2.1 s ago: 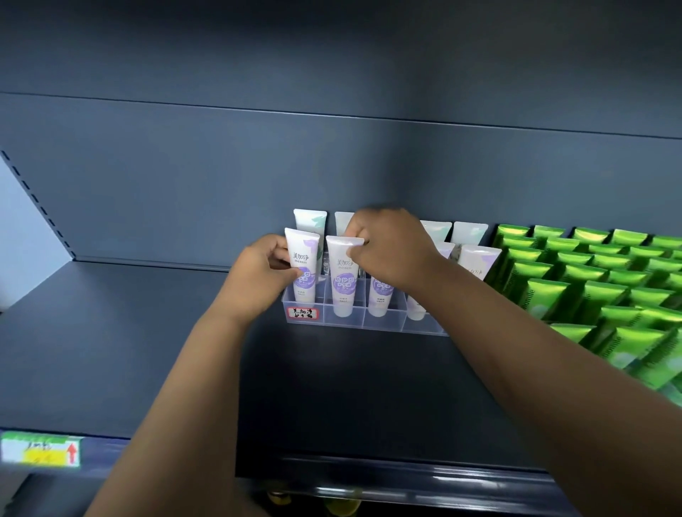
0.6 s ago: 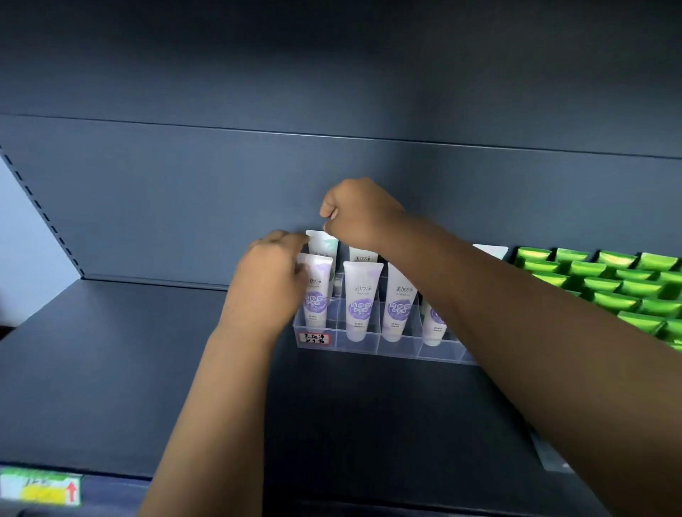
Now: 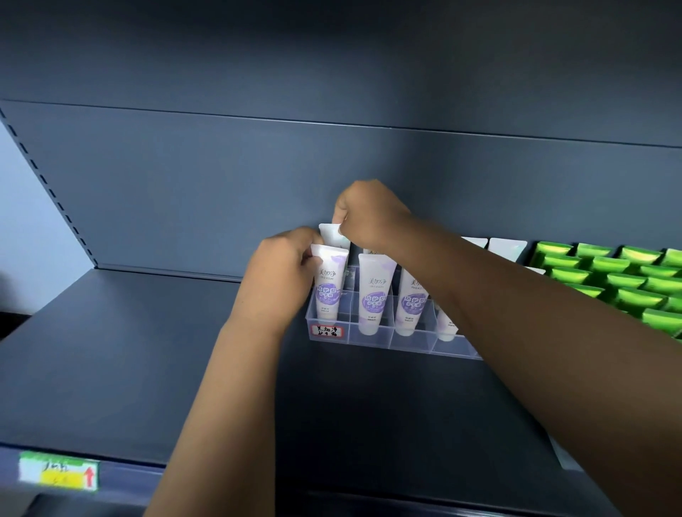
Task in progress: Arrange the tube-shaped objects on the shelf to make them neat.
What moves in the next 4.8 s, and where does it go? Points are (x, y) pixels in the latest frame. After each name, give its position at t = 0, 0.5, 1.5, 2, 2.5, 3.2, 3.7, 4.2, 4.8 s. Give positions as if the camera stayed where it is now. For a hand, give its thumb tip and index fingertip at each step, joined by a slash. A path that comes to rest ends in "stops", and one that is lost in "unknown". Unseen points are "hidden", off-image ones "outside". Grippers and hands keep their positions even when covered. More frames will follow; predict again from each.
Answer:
white tube with purple label: (411, 298) (411, 298) (411, 298) (411, 298) (411, 298) (424, 296) (430, 298) (428, 296) (434, 323)
left hand: (307, 262)/(321, 254) (327, 244)/(325, 228) (361, 259)/(378, 258) (359, 255)/(372, 254) (374, 253)/(378, 244) (403, 264)/(410, 262) (413, 263)/(423, 258) (411, 262)/(414, 257) (442, 259)/(438, 250)
right hand: (357, 225)/(339, 226) (368, 217)/(360, 216) (396, 226)/(389, 230) (405, 220)/(401, 227) (443, 223)/(440, 231) (444, 226)/(431, 227) (443, 228)/(432, 233) (438, 233)/(434, 238) (484, 230)/(477, 234)

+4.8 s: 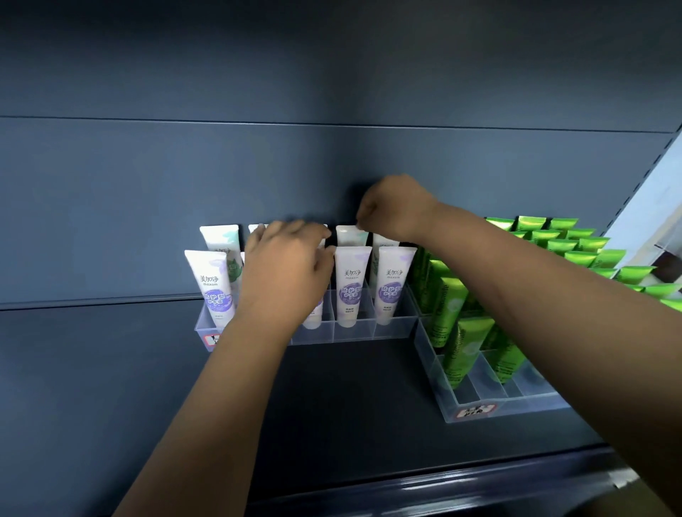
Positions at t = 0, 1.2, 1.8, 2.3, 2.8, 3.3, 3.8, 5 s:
white tube with purple label: (314, 312) hidden hidden hidden hidden hidden hidden (274, 268)
white tube with purple label: (350, 285) (355, 287) (355, 286) (356, 287) (359, 286) (364, 287) (392, 302) (392, 302)
left hand: (320, 249)/(319, 241) (343, 258)/(346, 249) (339, 259)/(343, 249) (341, 259)/(345, 249) (340, 258)/(340, 252) (349, 251)/(343, 242) (378, 257)/(377, 245) (381, 262)/(379, 250)
right hand: (365, 217)/(361, 221) (356, 226)/(352, 230) (354, 226)/(351, 230) (355, 227)/(351, 231) (364, 218)/(359, 220) (393, 215)/(384, 218) (401, 223)/(389, 227) (402, 225)/(392, 228)

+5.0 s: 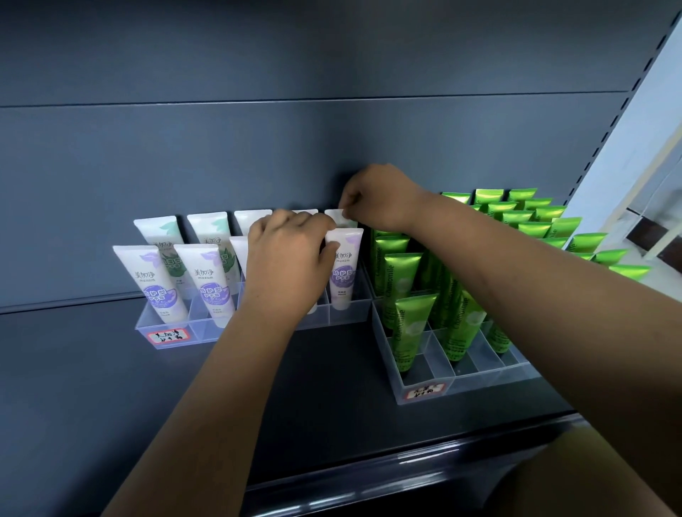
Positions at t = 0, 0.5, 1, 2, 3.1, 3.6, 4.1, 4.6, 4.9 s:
white tube with purple label: (343, 269) (343, 268) (344, 267) (348, 251) stops
shiny green tube: (410, 332) (410, 332) (410, 332) (411, 334) (419, 332) (420, 332) (421, 331) (434, 344) (441, 362)
left hand: (326, 245)/(324, 233) (326, 243)/(322, 233) (325, 244)/(324, 236) (429, 318)/(428, 295) (427, 314)/(435, 292) (429, 314)/(432, 286) (428, 316)/(429, 286) (456, 297)/(444, 276) (484, 294)/(465, 284)
right hand: (351, 205)/(342, 209) (360, 203)/(343, 209) (363, 203)/(342, 208) (429, 245)/(423, 243) (419, 254)/(397, 257) (425, 253)/(401, 255) (455, 223)/(442, 227) (482, 261)/(480, 264) (509, 284)/(499, 279)

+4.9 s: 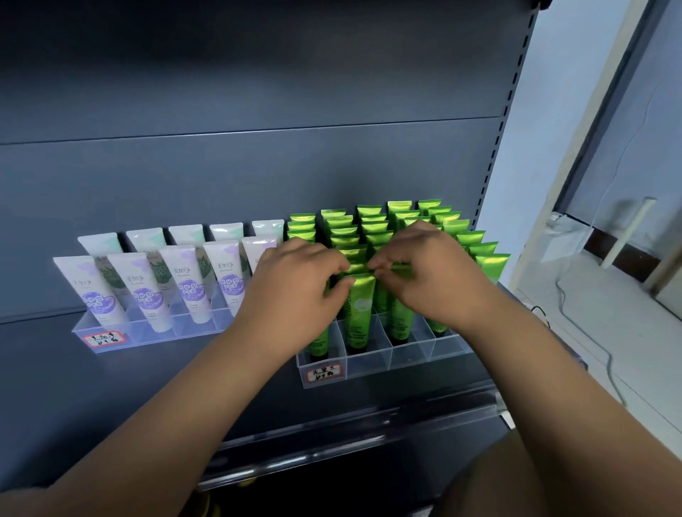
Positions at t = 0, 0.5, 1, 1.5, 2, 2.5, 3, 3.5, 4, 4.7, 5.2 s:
shiny green tube: (401, 317) (401, 317) (401, 317) (401, 317) (401, 302) stops
left hand: (348, 278)/(342, 273) (345, 275)/(347, 282) (340, 276)/(341, 281) (344, 275)/(342, 280) (365, 276)/(360, 259) (398, 270)/(393, 269) (400, 262)/(394, 264) (381, 247)/(387, 250) (380, 249)/(384, 255) (384, 248)/(392, 254) (386, 247)/(394, 252)
right hand: (378, 271)/(371, 268) (378, 274)/(372, 273) (376, 273)/(370, 274) (376, 274)/(368, 270) (425, 262)/(395, 245) (424, 266)/(414, 266) (419, 260)/(414, 260) (409, 238)/(405, 243) (408, 242)/(400, 246) (414, 243)/(406, 250) (417, 241)/(408, 247)

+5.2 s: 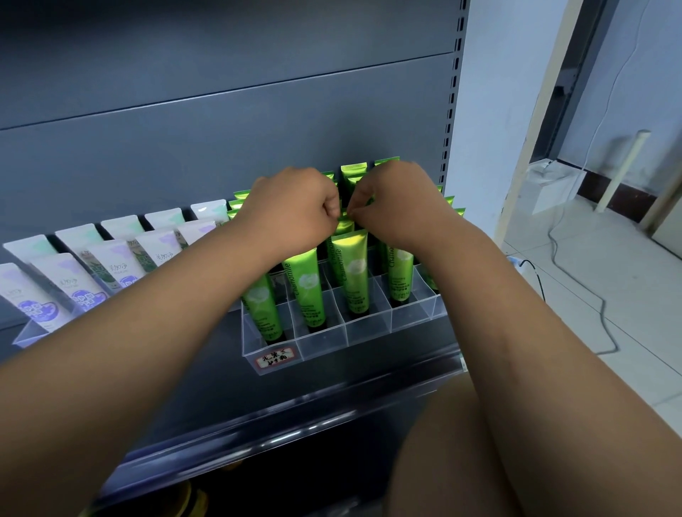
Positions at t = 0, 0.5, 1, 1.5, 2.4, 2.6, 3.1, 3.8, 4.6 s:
left hand: (327, 216)/(336, 220) (329, 216)/(337, 222) (318, 197)/(323, 205) (319, 206)/(324, 214) (320, 209)/(322, 216) (321, 207)/(323, 214) (322, 208)/(326, 215) (319, 196)/(321, 202) (314, 192)/(316, 194)
right hand: (360, 206)/(354, 213) (363, 208)/(358, 216) (369, 209)/(357, 217) (366, 209)/(361, 219) (358, 195)/(350, 200) (356, 196)/(352, 204) (357, 198)/(350, 205) (357, 191)/(357, 203) (352, 186)/(348, 190)

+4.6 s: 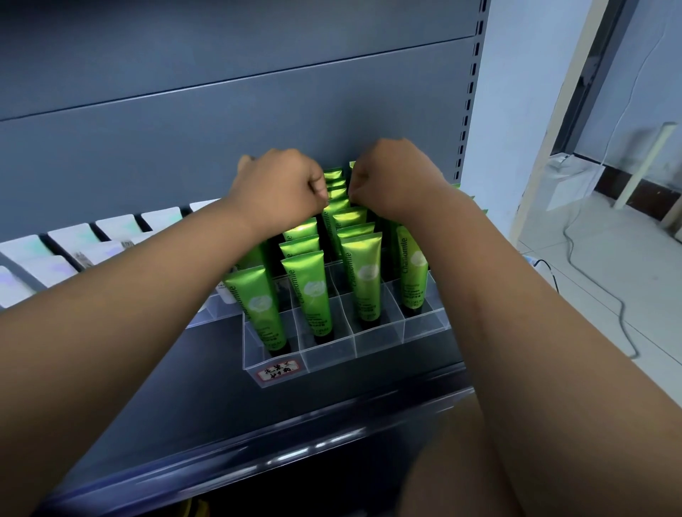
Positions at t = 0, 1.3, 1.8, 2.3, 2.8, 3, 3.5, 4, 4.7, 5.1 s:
left hand: (321, 191)/(323, 193) (331, 201)/(332, 205) (314, 178)/(317, 184) (321, 185)/(324, 188) (322, 187)/(326, 190) (323, 188)/(325, 193) (325, 189)/(327, 194) (325, 191)/(325, 196) (323, 189)/(327, 193) (322, 183)/(325, 189)
right hand: (362, 184)/(357, 188) (371, 183)/(366, 188) (345, 157)/(346, 155) (353, 166)/(346, 167) (357, 165)/(351, 168) (358, 165)/(352, 168) (359, 165)/(352, 170) (358, 166)/(354, 171) (362, 169)/(357, 175) (365, 171)/(371, 178)

